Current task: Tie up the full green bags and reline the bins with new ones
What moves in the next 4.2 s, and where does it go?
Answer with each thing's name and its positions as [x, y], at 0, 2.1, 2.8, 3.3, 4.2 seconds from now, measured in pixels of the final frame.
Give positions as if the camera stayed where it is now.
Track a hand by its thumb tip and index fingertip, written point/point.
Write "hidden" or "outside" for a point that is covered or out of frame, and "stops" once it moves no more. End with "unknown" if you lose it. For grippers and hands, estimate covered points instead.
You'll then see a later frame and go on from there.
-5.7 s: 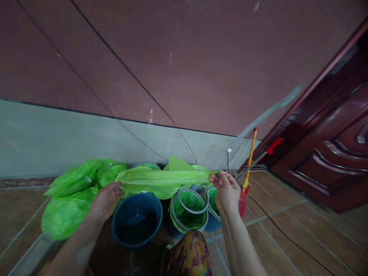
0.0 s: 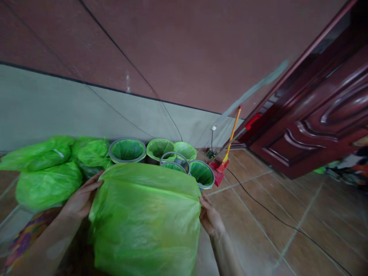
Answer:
green plastic bin liner: [147, 219] [99, 224] [117, 184] [125, 187] [123, 192]
right hand: [199, 199]/[199, 192] [154, 194]/[155, 193] unknown

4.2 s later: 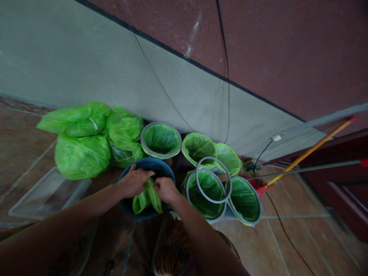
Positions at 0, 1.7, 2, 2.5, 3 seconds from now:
green plastic bin liner: [148, 197] [154, 184] [153, 184] [143, 195] [143, 196]
left hand: [144, 185]/[154, 178] [139, 180]/[141, 188] [134, 183]/[135, 189] unknown
right hand: [156, 187]/[153, 188] [158, 188]/[162, 176] [158, 188]/[156, 187] [152, 229]/[151, 225] [169, 179]/[174, 175]

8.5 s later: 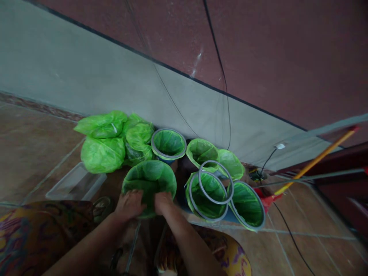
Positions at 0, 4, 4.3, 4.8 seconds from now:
left hand: [143, 205]/[142, 195] [131, 175]/[126, 172] [138, 169]/[139, 167] unknown

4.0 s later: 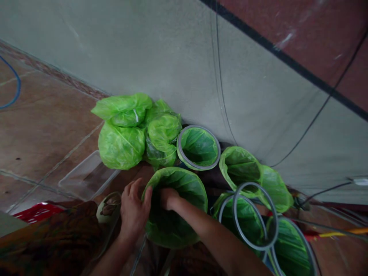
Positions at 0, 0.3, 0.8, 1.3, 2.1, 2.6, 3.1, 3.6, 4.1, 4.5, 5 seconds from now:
green plastic bin liner: [175, 209] [171, 207] [165, 197] [162, 200] [163, 205] [161, 210] [161, 209] [161, 209] [161, 210] [159, 210] [160, 207]
blue plastic bin: [175, 210] [171, 209] [167, 205] [162, 202] [162, 207] [161, 212] [161, 211] [160, 211] [161, 212] [159, 211] [159, 209]
left hand: [150, 188]/[144, 179] [159, 176]/[160, 171] unknown

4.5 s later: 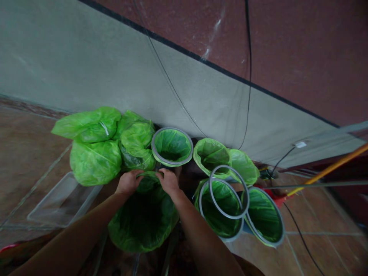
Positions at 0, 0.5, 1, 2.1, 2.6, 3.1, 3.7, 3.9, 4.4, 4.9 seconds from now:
green plastic bin liner: [144, 212] [144, 210] [152, 217] [149, 217] [150, 207] [155, 206] [155, 207] [154, 207] [153, 208] [148, 205]
blue plastic bin: [144, 214] [144, 212] [152, 219] [149, 219] [149, 208] [155, 208] [155, 209] [154, 209] [153, 210] [148, 206]
left hand: [143, 176]/[144, 172] [134, 178]/[134, 178] [138, 194]/[127, 183] [150, 178]/[150, 174] [128, 189]/[125, 190] [141, 178]/[138, 174] [143, 180]/[142, 175] [149, 174]/[145, 170] [149, 177]/[147, 174] [126, 190]/[117, 191]
right hand: [158, 174]/[159, 174] [159, 181]/[164, 170] [166, 180]/[169, 175] [169, 181]/[168, 178] [171, 179]/[175, 170] [168, 177]/[169, 171] [173, 179]/[170, 178] [166, 169]/[166, 169] [169, 175]/[166, 172] [175, 183]/[177, 174]

